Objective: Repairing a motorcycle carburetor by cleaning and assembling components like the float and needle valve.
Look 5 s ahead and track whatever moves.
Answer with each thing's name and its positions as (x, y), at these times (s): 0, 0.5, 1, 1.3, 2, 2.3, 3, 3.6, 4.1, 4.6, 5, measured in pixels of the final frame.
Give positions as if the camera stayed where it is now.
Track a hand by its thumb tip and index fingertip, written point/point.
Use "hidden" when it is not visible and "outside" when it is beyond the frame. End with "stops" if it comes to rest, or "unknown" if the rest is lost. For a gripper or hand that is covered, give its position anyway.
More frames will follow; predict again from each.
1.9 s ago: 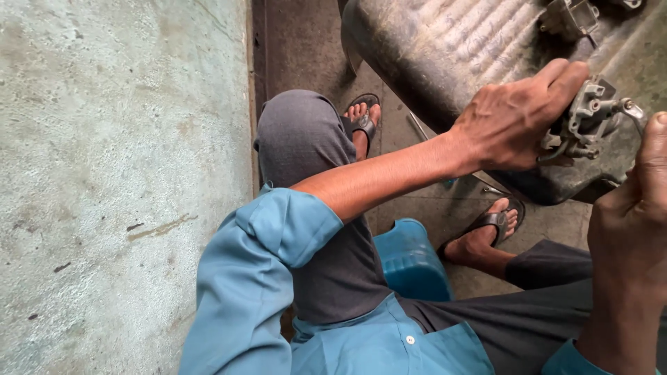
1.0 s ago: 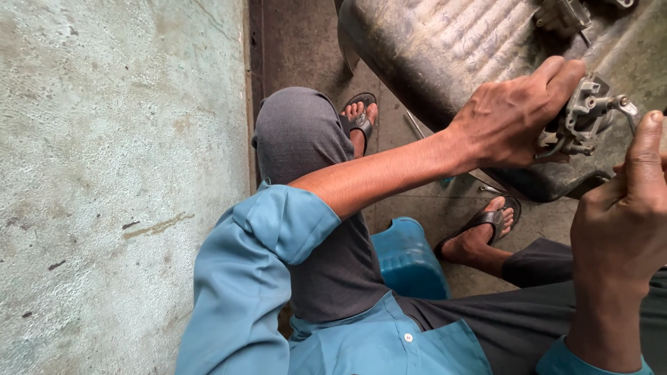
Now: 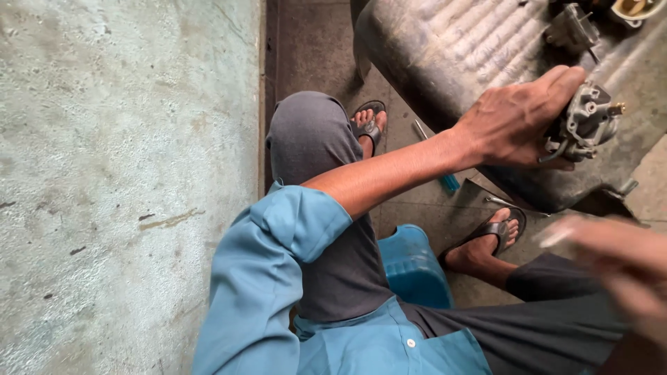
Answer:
metal carburetor body: (586, 122) (602, 123) (609, 126) (595, 129) (592, 136) (589, 137) (584, 135) (583, 138) (582, 140) (569, 138) (563, 147)
small steel ring wrench: (558, 236) (431, 196) (483, 201) stops
white plastic float: hidden hidden outside outside outside outside outside outside outside (645, 120) (663, 121)
left hand: (578, 169)/(582, 72) (593, 160)/(582, 88) (595, 163)/(597, 93) (585, 169)/(590, 93) (575, 161)/(593, 99) (575, 162)/(588, 101) (571, 163)/(585, 101) (569, 160)/(581, 102) (568, 174)/(578, 105) (558, 173)/(566, 104) (550, 183)/(566, 112)
right hand: (587, 254)/(570, 234) (441, 210)/(430, 200) (428, 252)/(423, 240) (587, 211)/(602, 212) (575, 190)/(618, 158) (574, 190)/(608, 165) (571, 188)/(595, 173) (565, 191)/(596, 175) (586, 186)/(638, 143) (641, 152)/(639, 133) (602, 126)/(614, 113)

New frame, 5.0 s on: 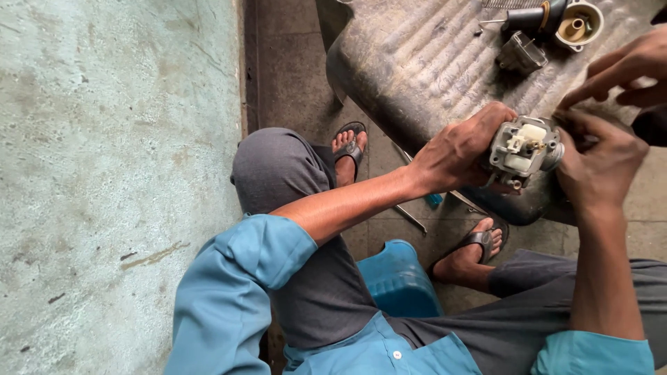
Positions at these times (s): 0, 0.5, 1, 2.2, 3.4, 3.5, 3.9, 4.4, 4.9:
metal carburetor body: (522, 150) (545, 178) (471, 323) (442, 339) (463, 297) stops
white plastic float: (523, 147) (539, 169) (475, 303) (450, 340) (452, 369) stops
thin metal float pin: hidden hidden hidden (486, 366) (465, 369) (462, 370) (462, 374) (466, 365) (464, 371)
left hand: (518, 185)/(517, 118) (530, 208)/(546, 141) (430, 340)/(482, 297) (438, 317)/(474, 320) (463, 330)/(472, 301) stops

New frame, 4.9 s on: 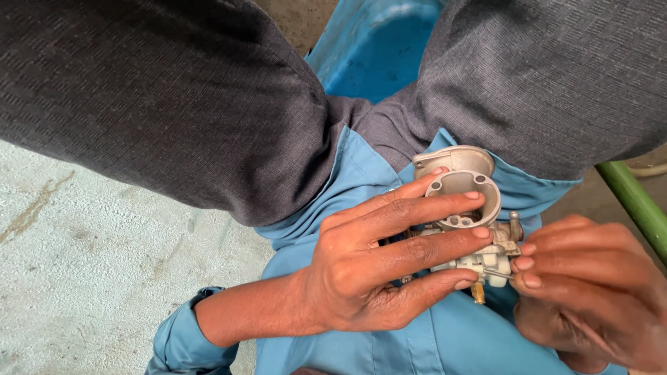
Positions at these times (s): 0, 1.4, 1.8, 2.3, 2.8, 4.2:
white plastic float: (486, 268) (487, 268) (485, 268) (489, 269) (483, 271) (474, 279)
left hand: (468, 281)/(482, 234) (469, 283)/(487, 237) (467, 282)/(484, 236) (466, 282)/(484, 238) (465, 280)/(479, 237) (470, 308)/(485, 248)
right hand: (511, 294)/(521, 272) (507, 294)/(523, 280) (511, 295)/(520, 279) (511, 302)/(521, 282) (509, 305)/(504, 278) (520, 302)/(516, 283)

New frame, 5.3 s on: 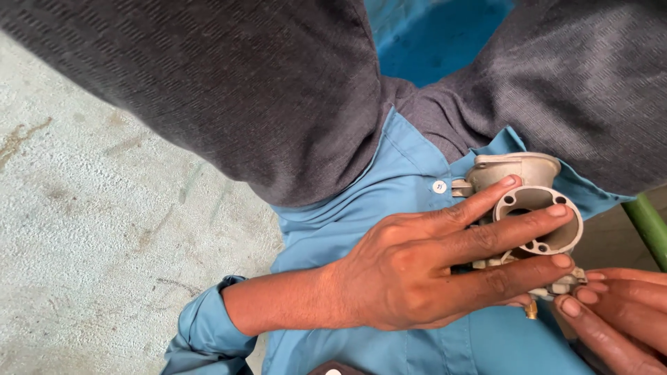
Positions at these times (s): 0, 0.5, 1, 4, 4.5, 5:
metal carburetor body: (529, 225) (536, 222) (535, 223) (587, 198) (609, 219) (589, 246)
white plastic float: (547, 289) (551, 288) (550, 286) hidden hidden (608, 296)
left hand: (533, 307)/(566, 267) (512, 297)/(558, 265) (506, 294)/(542, 267) (578, 286)/(610, 279) (545, 271)/(619, 249) (529, 311)/(598, 277)
right hand: (562, 315)/(562, 299) (578, 318)/(576, 295) (576, 317)/(592, 293) unknown

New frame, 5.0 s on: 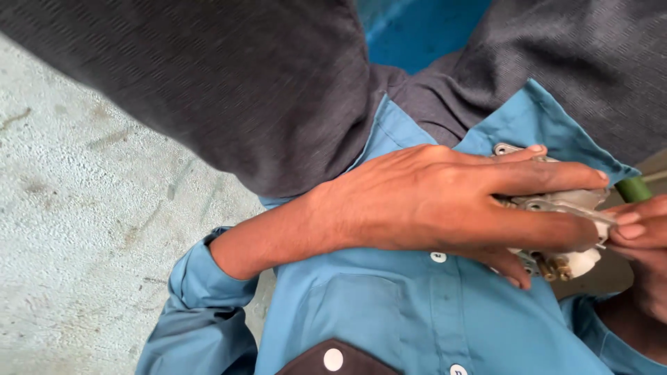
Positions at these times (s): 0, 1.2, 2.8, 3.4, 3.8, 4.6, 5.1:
metal carburetor body: (558, 214) (566, 206) (544, 222) (565, 206) (556, 206) (553, 187) (554, 187)
white plastic float: (578, 260) (592, 253) hidden (592, 261) (576, 267) (570, 257) hidden
left hand: (506, 284)/(567, 242) (502, 265)/(574, 226) (519, 285)/(576, 214) (522, 274)/(602, 234) (536, 296)/(577, 239) (544, 245)/(583, 232) (553, 254)/(584, 240)

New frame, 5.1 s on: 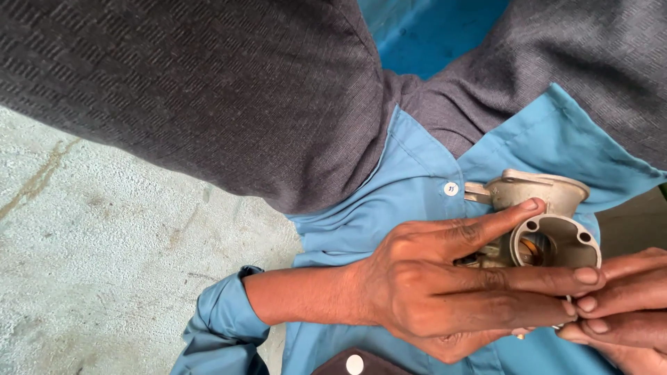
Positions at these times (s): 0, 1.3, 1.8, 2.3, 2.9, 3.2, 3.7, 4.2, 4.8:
metal carburetor body: (542, 240) (521, 335) outside outside outside outside outside outside (558, 356)
white plastic float: hidden (523, 344) outside hidden outside outside outside outside outside
left hand: (536, 312)/(567, 305) (490, 336)/(571, 334) outside unknown
right hand: (562, 331)/(581, 326) (543, 296)/(621, 276) outside outside unknown

